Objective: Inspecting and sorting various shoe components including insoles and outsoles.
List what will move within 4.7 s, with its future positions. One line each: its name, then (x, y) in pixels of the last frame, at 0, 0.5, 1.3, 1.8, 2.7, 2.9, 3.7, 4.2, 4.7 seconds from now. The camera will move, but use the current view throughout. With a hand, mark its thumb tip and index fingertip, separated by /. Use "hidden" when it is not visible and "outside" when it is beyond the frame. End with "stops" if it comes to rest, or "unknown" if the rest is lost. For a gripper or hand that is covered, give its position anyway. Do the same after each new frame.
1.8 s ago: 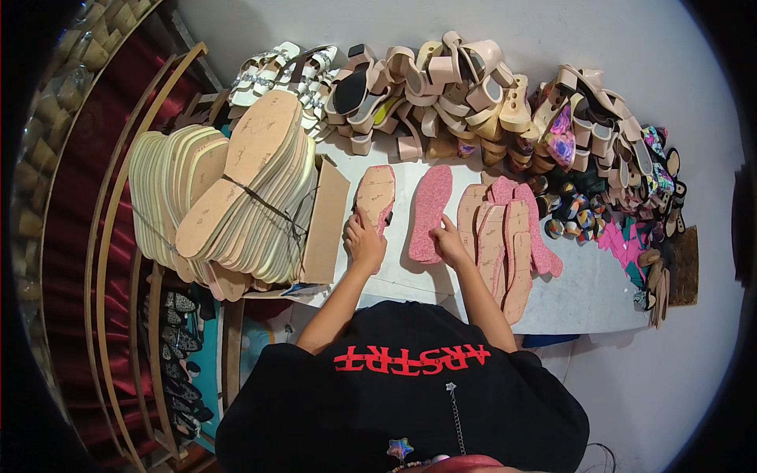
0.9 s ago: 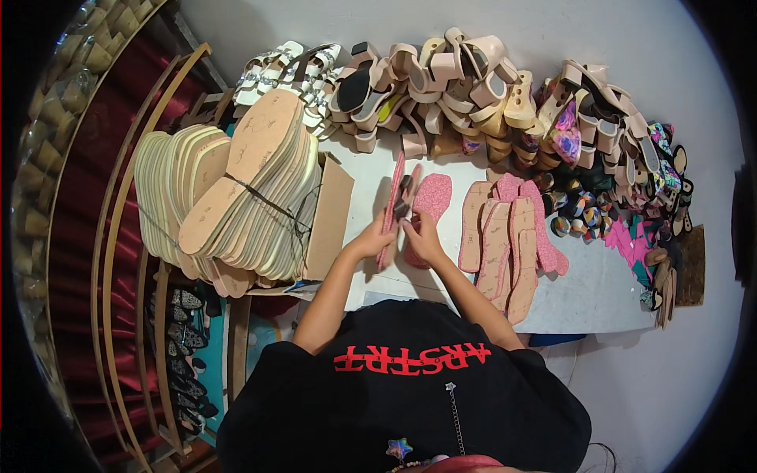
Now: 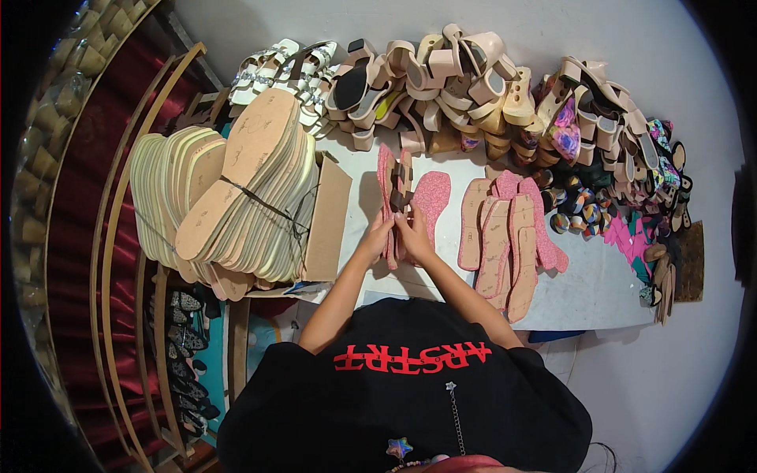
pink sandal upper with black strap: (402, 207) (414, 207) (409, 207) (399, 201) (397, 215) (398, 215) (421, 191) (375, 111) (301, 53)
left hand: (394, 218)/(395, 204) (386, 223)/(383, 209) (384, 217)/(383, 206) (384, 212)/(386, 202) (396, 222)/(396, 213) (397, 226)/(394, 214) (389, 232)/(360, 210) (385, 234)/(356, 211) (392, 235)/(364, 213)
right hand: (399, 215)/(412, 202) (420, 219)/(416, 218) (406, 223)/(401, 216) (400, 222)/(399, 211) (399, 219)/(406, 210) (407, 214)/(413, 206) (427, 199)/(431, 197) (385, 122)/(389, 117) (305, 52)/(312, 55)

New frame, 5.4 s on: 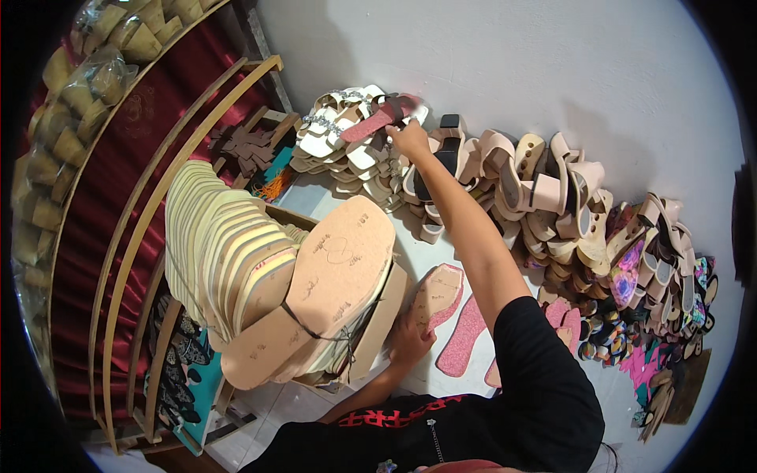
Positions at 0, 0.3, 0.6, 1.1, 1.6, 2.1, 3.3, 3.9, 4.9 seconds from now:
pink insole: (462, 335) (462, 335) (472, 337) (472, 330) (478, 326) (478, 326) hidden hidden hidden
pink insole with tan backing: (429, 310) (426, 306) (423, 302) (424, 313) (431, 309) (459, 312) (511, 331) (505, 337) (467, 329)
pink insole with tan backing: hidden hidden hidden (422, 346) (421, 297) (428, 320) (469, 325) (468, 322) (424, 315)
left hand: (432, 333)/(412, 305) (429, 329)/(411, 300) (424, 321)/(404, 297) (424, 332)/(407, 310) (427, 328)/(434, 322) (452, 335)/(446, 321) (473, 337)/(464, 310) (468, 341)/(466, 313) (460, 329)/(457, 302)
right hand: (386, 130)/(412, 126) (431, 216)/(433, 208) (464, 317)/(475, 308) (436, 348)/(480, 334) (436, 335)/(444, 323) (447, 336)/(457, 325) (497, 349)/(513, 339) (485, 352)/(506, 341) (483, 323)/(493, 312)

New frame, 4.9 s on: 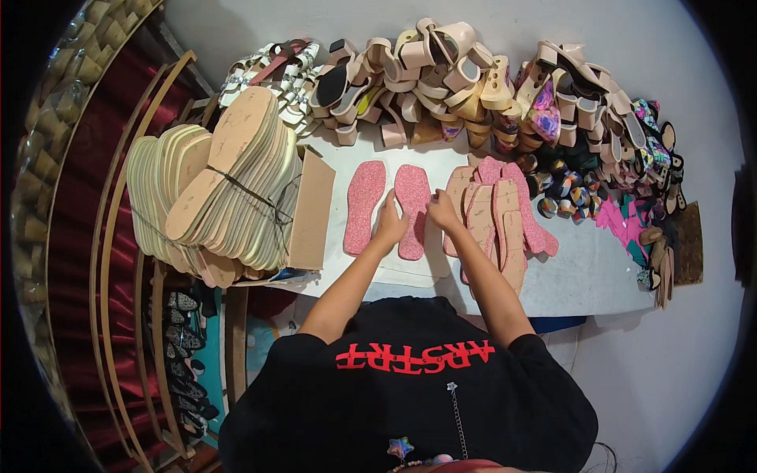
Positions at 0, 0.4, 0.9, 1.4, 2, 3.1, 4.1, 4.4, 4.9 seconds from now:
pink insole with tan backing: (512, 248) (512, 248) (512, 248) (508, 256) (489, 252) (469, 226) (410, 207) stops
pink insole with tan backing: (480, 225) (480, 225) (480, 225) (480, 225) (480, 225) (480, 225) (480, 225) (487, 235) (493, 236)
left hand: (405, 216)/(393, 191) (411, 222)/(396, 192) (414, 255)/(408, 214) (451, 244)/(452, 230) (479, 224)/(490, 231) (428, 223)/(404, 211) (411, 224)/(410, 214) (412, 226)/(394, 208) (444, 225)/(431, 211)
right hand: (427, 205)/(434, 194) (430, 210)/(436, 194) (437, 231)/(444, 219) (497, 253)/(523, 248) (485, 249)/(495, 239) (488, 221)/(491, 214) (437, 236)/(441, 218) (464, 245)/(497, 232) (477, 251)/(501, 240)

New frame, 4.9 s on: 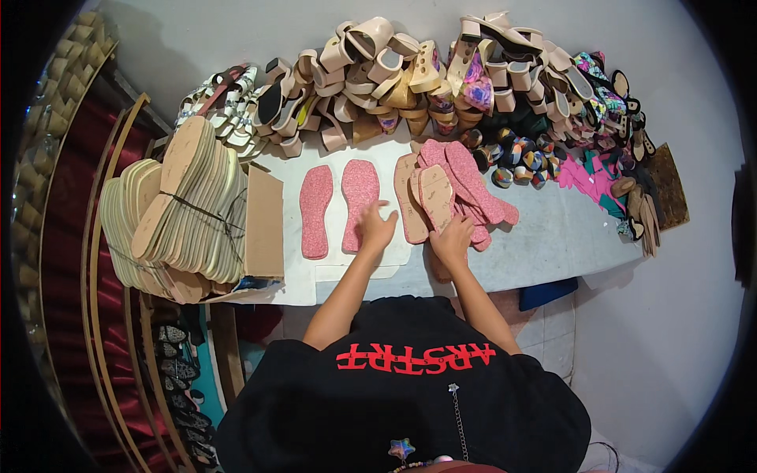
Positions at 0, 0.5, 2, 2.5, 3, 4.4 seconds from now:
pink insole with tan backing: (439, 213) (416, 198) (359, 204) stops
pink insole with tan backing: hidden hidden (445, 180) (445, 180) (445, 180) (434, 153)
pink insole with tan backing: (475, 183) (475, 183) (475, 183) (475, 183) (475, 183) (462, 167)
left hand: (396, 214)/(382, 203) (411, 209)/(411, 202) (356, 218)/(353, 207) (358, 209)/(353, 202) (343, 189)/(348, 188) (441, 194)/(443, 197)
right hand: (435, 234)/(458, 219) (416, 217)/(413, 215) (375, 218)/(386, 200) (378, 206)/(394, 193) (378, 189)/(386, 183) (458, 203)/(477, 181)

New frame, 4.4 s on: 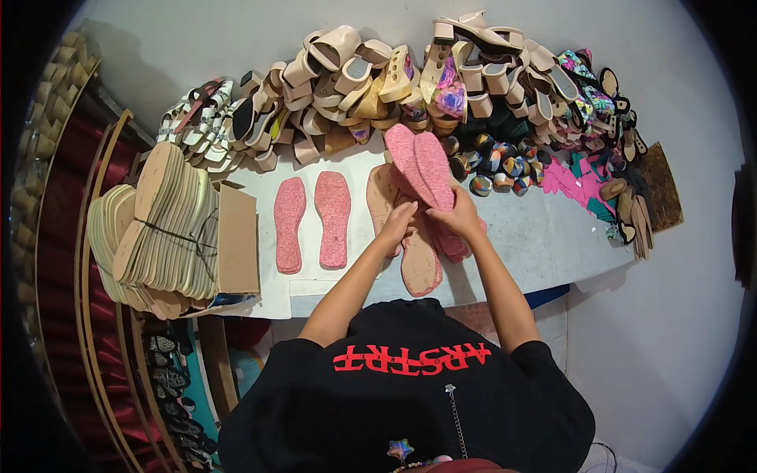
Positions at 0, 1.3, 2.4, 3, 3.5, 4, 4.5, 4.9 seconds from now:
pink insole with tan backing: (406, 162) (316, 198) (321, 198) (321, 198) (320, 197) (297, 197) (280, 191) (278, 193)
pink insole with tan backing: (435, 175) (345, 197) (340, 185) (349, 186) (340, 185) (354, 191) (329, 214) (322, 223)
left hand: (413, 205)/(417, 207) (291, 199)/(309, 192) (303, 210)/(323, 200) (297, 210)/(321, 198) (311, 212)/(321, 201) (299, 214)/(305, 204) (307, 210)/(294, 198) (307, 209)/(291, 197)
right hand: (431, 213)/(452, 189) (348, 242)/(356, 219) (335, 228)/(347, 204) (336, 226)/(351, 203) (336, 224)/(347, 203) (357, 207)/(345, 211) (340, 223)/(337, 230) (332, 232)/(334, 243)

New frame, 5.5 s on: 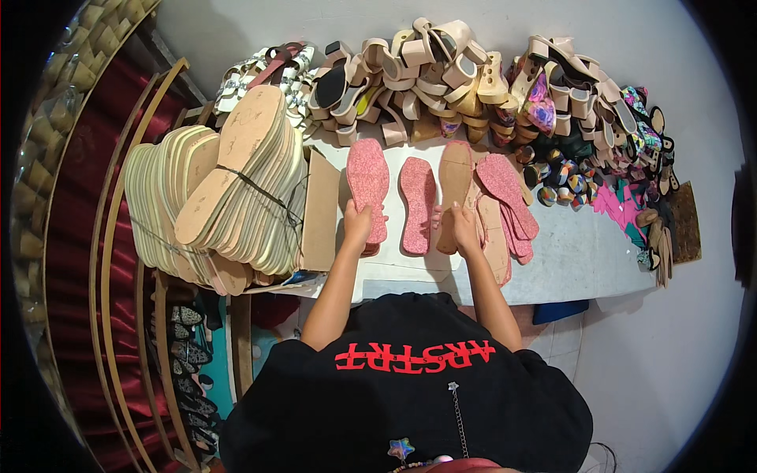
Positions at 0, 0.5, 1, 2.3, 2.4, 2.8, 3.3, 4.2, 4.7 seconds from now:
pink insole with tan backing: (454, 196) (456, 203) (449, 201) (418, 203) stops
left hand: (373, 203)/(370, 199) (363, 215)/(351, 206) (372, 221)/(349, 206) (356, 201)/(362, 207) (357, 201)/(362, 206) (367, 204)/(353, 203) (433, 225)/(425, 202) (498, 239)/(503, 223) (507, 208)/(504, 209)
right hand: (455, 203)/(441, 207) (459, 205)/(445, 211) (442, 211)/(442, 204) (368, 220)/(381, 207) (374, 220)/(379, 205) (383, 221)/(379, 202) (495, 212)/(512, 200) (508, 221)/(517, 210) (508, 219)/(507, 207)

